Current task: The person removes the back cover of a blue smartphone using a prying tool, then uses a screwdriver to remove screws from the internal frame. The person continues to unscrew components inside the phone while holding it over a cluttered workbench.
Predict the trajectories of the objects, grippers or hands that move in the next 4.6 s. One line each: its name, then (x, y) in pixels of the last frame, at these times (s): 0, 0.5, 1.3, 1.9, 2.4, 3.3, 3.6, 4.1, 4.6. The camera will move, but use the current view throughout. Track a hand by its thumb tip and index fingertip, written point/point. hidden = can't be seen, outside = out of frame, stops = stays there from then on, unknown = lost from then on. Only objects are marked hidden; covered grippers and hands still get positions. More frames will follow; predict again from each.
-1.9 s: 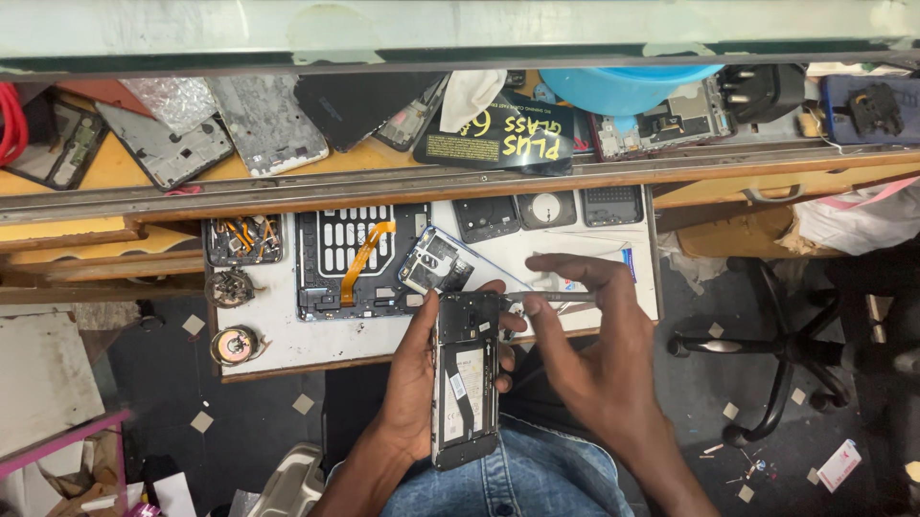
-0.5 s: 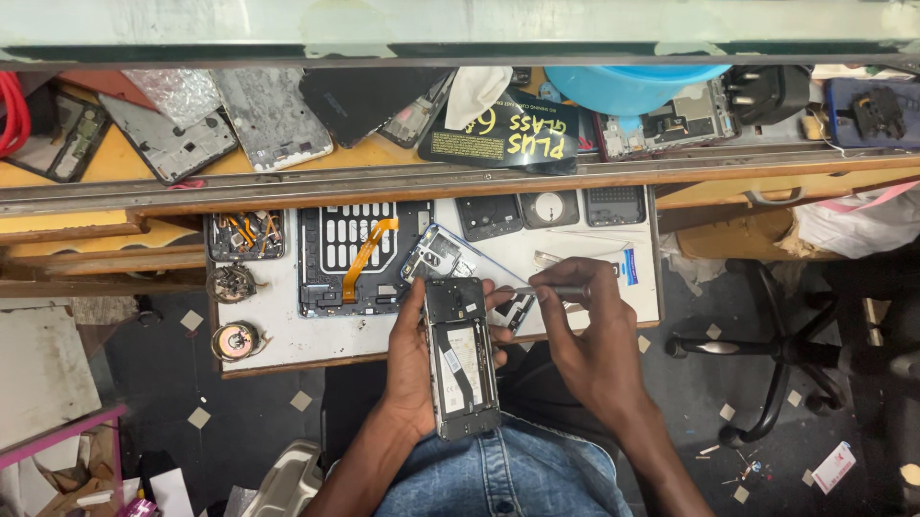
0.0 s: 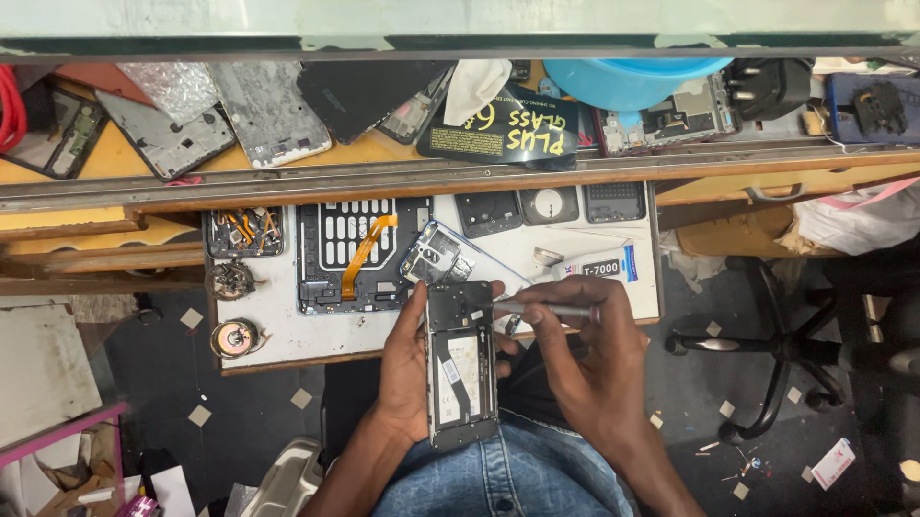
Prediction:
opened smartphone: (461, 363) (471, 374) (477, 374) (476, 372) (474, 373) (466, 353) (464, 351) (475, 366) (483, 374)
silver screwdriver with red cap: (546, 309) (536, 317) (543, 306) (543, 305) (548, 302) (539, 289) (549, 292) (543, 301) (546, 305)
black plastic motherboard cover: (460, 304) (471, 313) (482, 312) (480, 308) (480, 309) (459, 295) (457, 293) (478, 307) (484, 311)
left hand: (414, 284)/(502, 289) (428, 292)/(498, 276) (443, 286)/(511, 273) (438, 283)/(508, 269) (439, 286)/(508, 274) (416, 276)/(493, 283) (413, 275)/(486, 272) (435, 283)/(504, 267) (442, 292)/(504, 267)
right hand: (537, 312)/(557, 291) (522, 317)/(544, 304) (530, 327)/(547, 286) (547, 307)/(556, 281) (539, 298)/(561, 277) (530, 289)/(549, 270) (543, 286)/(563, 270) (533, 297)/(562, 283) (532, 299)/(559, 300)

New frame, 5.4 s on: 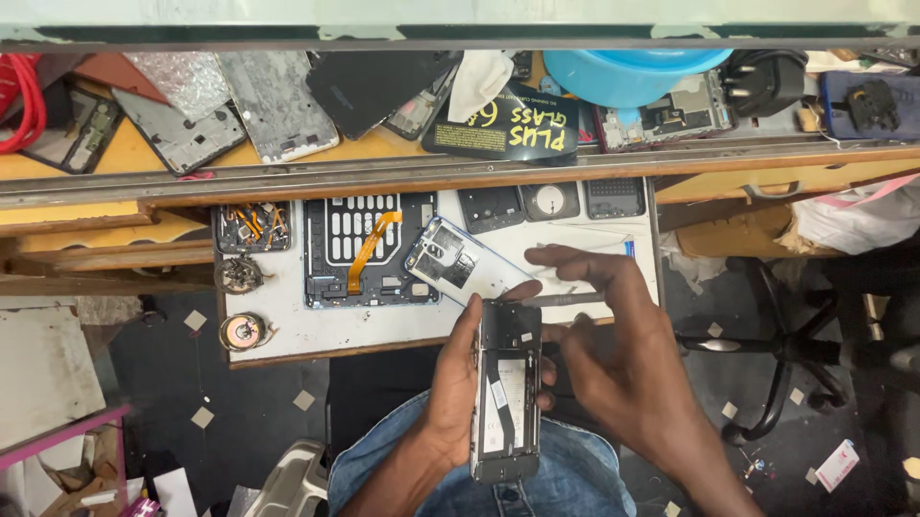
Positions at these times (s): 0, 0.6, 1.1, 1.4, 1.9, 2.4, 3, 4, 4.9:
opened smartphone: (507, 391) (495, 383) (488, 382) (487, 380) (487, 380) (478, 369) (469, 357) (480, 366) (489, 367)
silver screwdriver with red cap: (558, 300) (565, 296) (563, 297) (569, 294) (563, 294) (566, 293) (541, 285) (527, 331) (560, 326)
black plastic motherboard cover: (510, 326) (500, 319) (493, 318) (490, 316) (492, 316) (471, 305) (460, 298) (478, 303) (492, 301)
left hand: (469, 300)/(537, 292) (460, 293)/(526, 280) (453, 292)/(518, 282) (452, 291)/(517, 281) (453, 290)/(518, 280) (426, 285)/(491, 273) (417, 280)/(492, 284) (434, 282)/(509, 274) (449, 280)/(519, 272)
right hand: (554, 322)/(559, 264) (565, 307)/(581, 262) (557, 305)/(575, 272) (563, 301)/(584, 270) (557, 302)/(578, 269) (562, 299)/(582, 269) (542, 289)/(554, 264) (518, 337)/(535, 305) (541, 316)/(578, 301)

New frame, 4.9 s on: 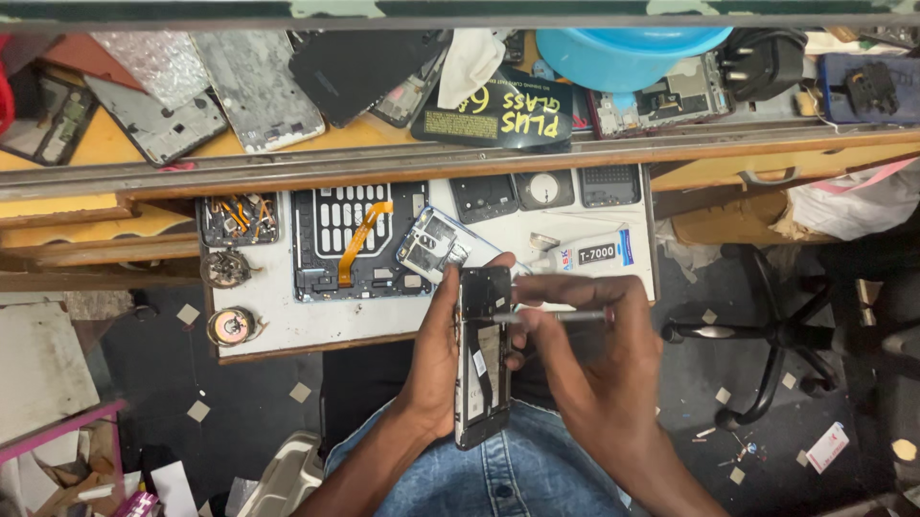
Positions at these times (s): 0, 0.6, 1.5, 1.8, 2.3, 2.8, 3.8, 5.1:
opened smartphone: (483, 358) (489, 356) (486, 355) (485, 356) (484, 357) (484, 356) (464, 339) (482, 387)
silver screwdriver with red cap: (553, 316) (554, 306) (566, 304) (551, 306) (545, 307) (549, 310) (552, 272) (638, 323)
black plastic motherboard cover: (486, 292) (489, 292) (484, 291) (484, 292) (483, 293) (480, 292) (454, 282) (480, 316)
left hand: (442, 271)/(513, 261) (450, 271)/(516, 265) (444, 267)/(513, 266) (444, 268)/(514, 266) (443, 270)/(513, 268) (440, 272)/(509, 267) (409, 264)/(489, 269) (422, 289)/(539, 287)
right hand: (535, 306)/(572, 291) (531, 306)/(572, 286) (554, 303)/(585, 280) (538, 307)/(565, 282) (535, 306)/(564, 281) (539, 307)/(567, 280) (549, 271)/(571, 254) (647, 301)/(690, 290)

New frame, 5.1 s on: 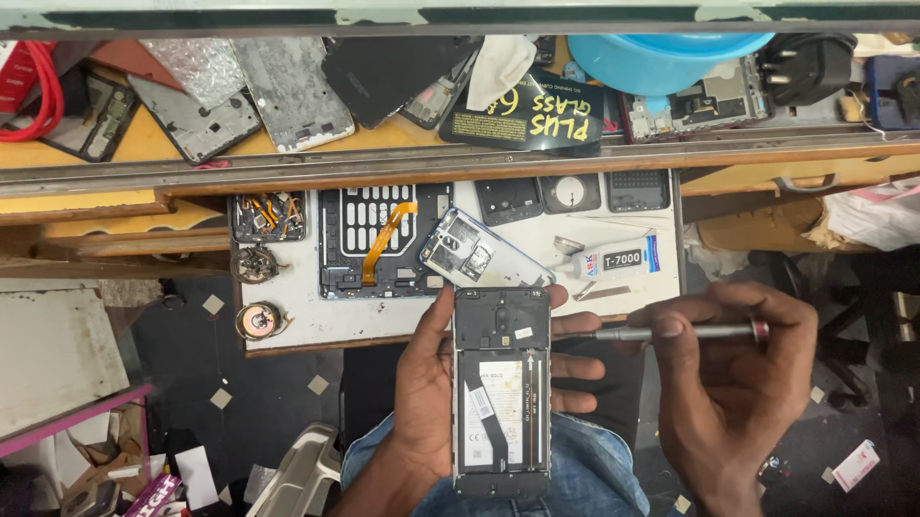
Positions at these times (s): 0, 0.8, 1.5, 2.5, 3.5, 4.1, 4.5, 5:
opened smartphone: (502, 391) (498, 394) (509, 403) (510, 396) (502, 393) (501, 408) stops
silver screwdriver with red cap: (664, 333) (645, 327) (624, 325) (634, 379) (597, 352) (592, 348) (598, 342) (594, 340)
left hand: (444, 290)/(562, 292) (431, 290)/(552, 295) (443, 295)/(568, 303) (448, 304)/(548, 289) (450, 308)/(533, 296) (450, 310)/(538, 306) (455, 306)/(545, 309) (455, 303)/(546, 303)
right hand: (674, 311)/(720, 301) (656, 309)/(673, 294) (648, 309)/(644, 300) (628, 371)/(688, 369) (593, 345)/(626, 342) (579, 379)/(613, 342) (582, 342)/(642, 298) (565, 344)/(621, 280)

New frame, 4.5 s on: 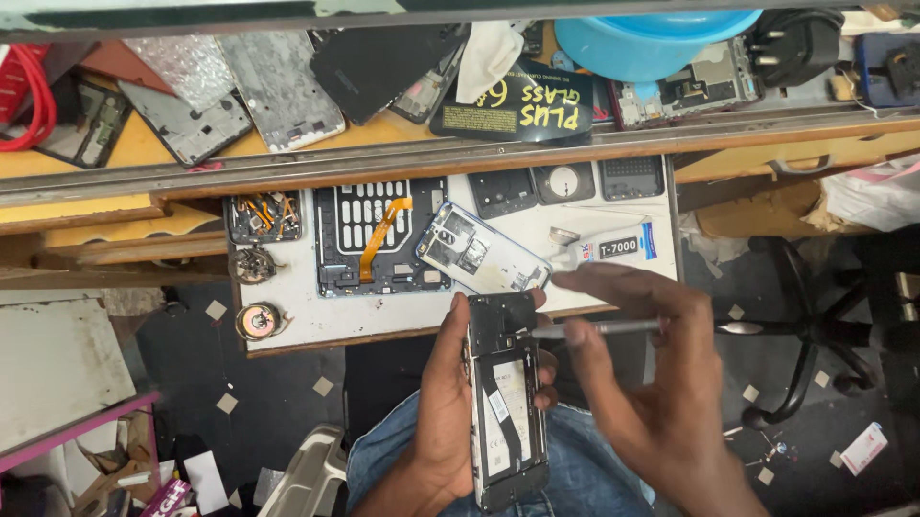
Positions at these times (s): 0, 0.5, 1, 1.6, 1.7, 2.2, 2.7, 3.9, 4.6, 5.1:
silver screwdriver with red cap: (595, 329) (591, 326) (612, 333) (600, 346) (602, 339) (596, 334) (662, 325) (609, 323) (622, 325) (656, 344)
black plastic motherboard cover: (503, 323) (503, 319) (506, 317) (508, 321) (509, 324) (507, 318) (506, 317) (506, 327) (517, 336) (512, 333)
left hand: (453, 300)/(543, 300) (453, 296)/(543, 293) (450, 294)/(551, 294) (455, 302)/(549, 298) (459, 302)/(551, 300) (456, 294)/(550, 303) (443, 292)/(563, 292) (444, 294)/(520, 296) (462, 299)/(535, 306) (444, 300)/(533, 294)
right hand: (580, 330)/(638, 283) (563, 332)/(616, 265) (601, 336)/(640, 294) (586, 340)/(631, 314) (598, 346)/(638, 316) (586, 330)/(619, 314) (671, 304)/(711, 294) (627, 306)/(621, 313) (635, 307)/(629, 306) (670, 297)/(670, 295)

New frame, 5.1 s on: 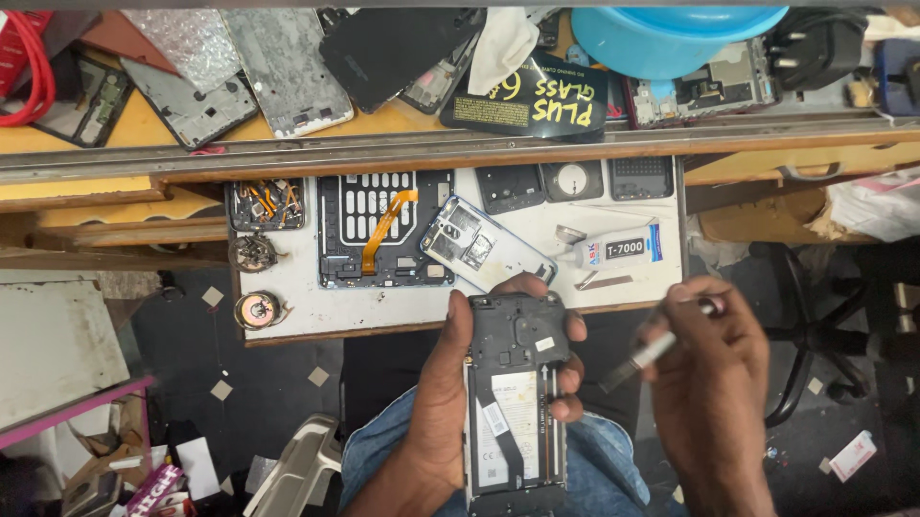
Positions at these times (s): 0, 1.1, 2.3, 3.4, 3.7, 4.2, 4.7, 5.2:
opened smartphone: (516, 406) (464, 397) (446, 366) (480, 395) (492, 401) (503, 405) (505, 410) (511, 423)
silver screwdriver with red cap: (658, 348) (622, 339) (586, 314) (608, 309) (610, 331) (593, 336) (591, 331) (590, 328)
black plastic motherboard cover: (517, 332) (545, 258) (521, 249) (465, 219) stops
left hand: (447, 296)/(538, 292) (427, 311)/(493, 309) (392, 288)/(461, 276) (415, 294)/(514, 281) (409, 292)/(537, 288) (429, 300)/(543, 296) (440, 300)/(552, 302) (469, 315)/(558, 318)
right hand: (675, 301)/(675, 298) (579, 277)/(581, 276) (555, 247)/(544, 253) (618, 294)/(652, 254) (611, 320)/(645, 283) (597, 324)/(630, 305) (602, 312)/(627, 307) (601, 303)/(619, 300)

